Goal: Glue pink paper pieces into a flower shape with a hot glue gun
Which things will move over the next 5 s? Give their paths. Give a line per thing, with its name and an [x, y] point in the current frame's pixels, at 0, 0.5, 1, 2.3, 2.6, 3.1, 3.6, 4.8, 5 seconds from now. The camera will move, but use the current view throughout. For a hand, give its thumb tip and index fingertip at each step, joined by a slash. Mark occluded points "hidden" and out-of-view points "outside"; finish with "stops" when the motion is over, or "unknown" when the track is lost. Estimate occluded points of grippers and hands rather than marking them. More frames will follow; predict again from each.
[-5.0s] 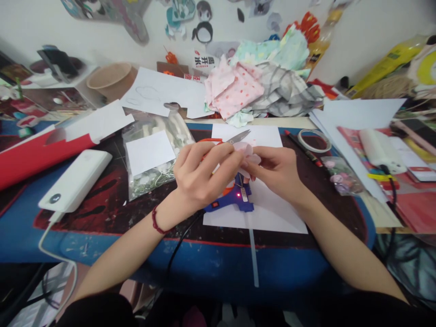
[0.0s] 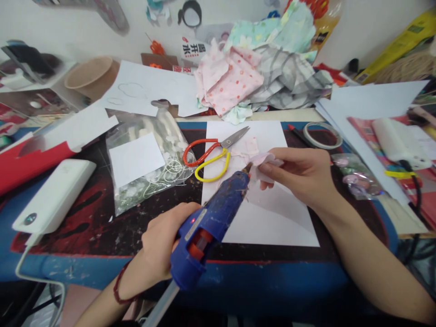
blue hot glue gun: [213, 221] hidden hidden [175, 179] [179, 179] [184, 185] [188, 188] [184, 179] [184, 175]
pink paper flower: [263, 167] [263, 165] [250, 173] [195, 191] [197, 188] [199, 183] [203, 182] [205, 188] [206, 188]
right hand: [258, 167]/[256, 171] [258, 167]/[256, 142] [247, 173]/[242, 142] [191, 194]/[196, 192] [194, 193]/[197, 193] [195, 190]/[199, 192] [196, 194]/[206, 188] [201, 190]/[205, 188] [203, 191]/[205, 185]

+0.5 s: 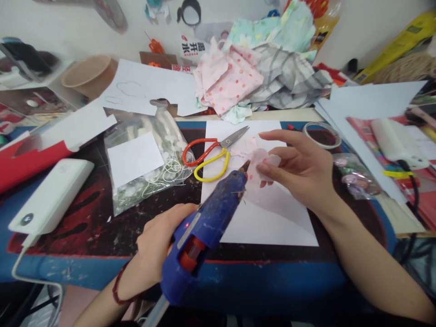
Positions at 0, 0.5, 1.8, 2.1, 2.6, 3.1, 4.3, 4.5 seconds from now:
blue hot glue gun: hidden hidden [174, 179] [178, 179] [183, 185] [187, 188] [183, 179] [183, 175]
pink paper flower: [263, 165] [249, 173] [194, 191] [196, 188] [199, 183] [203, 182] [204, 188] [205, 188]
right hand: [258, 167]/[255, 142] [247, 173]/[242, 142] [191, 194]/[195, 192] [193, 193]/[197, 194] [194, 190]/[199, 192] [195, 195]/[206, 188] [200, 190]/[204, 188] [203, 192]/[204, 185]

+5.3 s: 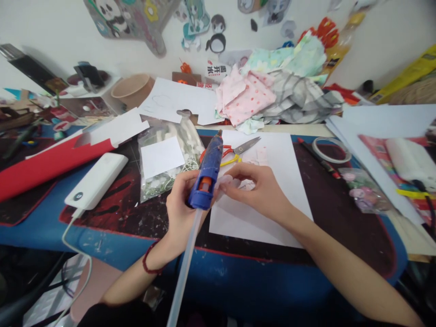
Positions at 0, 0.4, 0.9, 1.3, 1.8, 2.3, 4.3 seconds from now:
blue hot glue gun: [208, 173] [182, 162] [219, 201] [225, 210] [221, 210] stops
pink paper flower: [225, 183] [251, 161] [274, 160] [270, 164] stops
left hand: [220, 193]/[204, 177] [206, 181]/[208, 187] [213, 207]/[214, 200] [211, 213]/[213, 201] [213, 216]/[217, 201] [213, 213]/[216, 202] [214, 219]/[213, 208]
right hand: [222, 186]/[223, 185] [249, 160]/[250, 162] [271, 155]/[272, 156] [259, 165]/[260, 166] stops

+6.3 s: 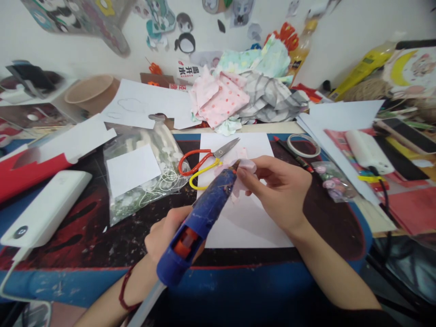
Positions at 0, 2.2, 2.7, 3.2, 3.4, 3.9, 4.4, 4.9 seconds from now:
blue hot glue gun: [199, 221] hidden [188, 222] [199, 221] [204, 221] [188, 210] [233, 208] [232, 200]
pink paper flower: [243, 174] [247, 170] [245, 171] [246, 170] [247, 170] [241, 167] [254, 152] [258, 148]
right hand: [237, 171]/[238, 173] [245, 167]/[244, 168] [242, 168]/[243, 167] [243, 167]/[243, 166] [243, 167]/[243, 166] [244, 163]/[245, 163] [265, 141]/[260, 146] [264, 143]/[261, 144]

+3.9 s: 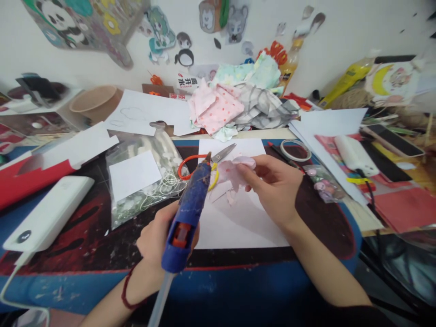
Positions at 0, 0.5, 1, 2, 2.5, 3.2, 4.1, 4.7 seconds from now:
blue hot glue gun: [188, 212] [228, 206] [229, 199] [223, 205] stops
pink paper flower: [236, 171] [248, 157] [252, 153] [235, 173] stops
left hand: [181, 214]/[179, 201] [219, 219]/[215, 200] [220, 215]/[218, 198] [232, 168]/[226, 160] [233, 175]/[230, 176] [232, 177]/[230, 180] [230, 175]/[227, 176] [231, 175]/[227, 177]
right hand: [239, 167]/[240, 167] [256, 147]/[253, 152] [257, 148]/[255, 149] [241, 167]/[241, 167] [236, 168]/[237, 171] [240, 165]/[240, 169] [249, 157]/[245, 159] [242, 163]/[240, 165]

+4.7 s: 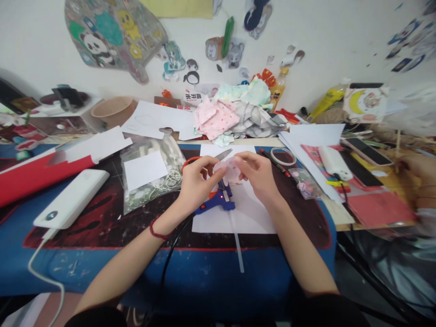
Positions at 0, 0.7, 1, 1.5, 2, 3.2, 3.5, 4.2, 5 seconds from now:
pink paper flower: [229, 169] [231, 171] [231, 172] [229, 169] [226, 171] [225, 175] [225, 177] [228, 174] [226, 170]
left hand: [226, 169]/[223, 170] [226, 172]/[225, 174] [228, 173]/[226, 174] [226, 169]/[223, 169] [218, 161]/[218, 166] [223, 168]/[220, 170] [224, 169]/[221, 170] [222, 168]/[219, 170] [220, 165]/[217, 167]
right hand: [234, 159]/[233, 162] [226, 167]/[229, 166] [238, 157]/[240, 159] [227, 169]/[228, 169] [225, 171]/[229, 174] [224, 176]/[227, 174] [225, 177]/[227, 175] [224, 176]/[228, 175] [226, 175]/[227, 170]

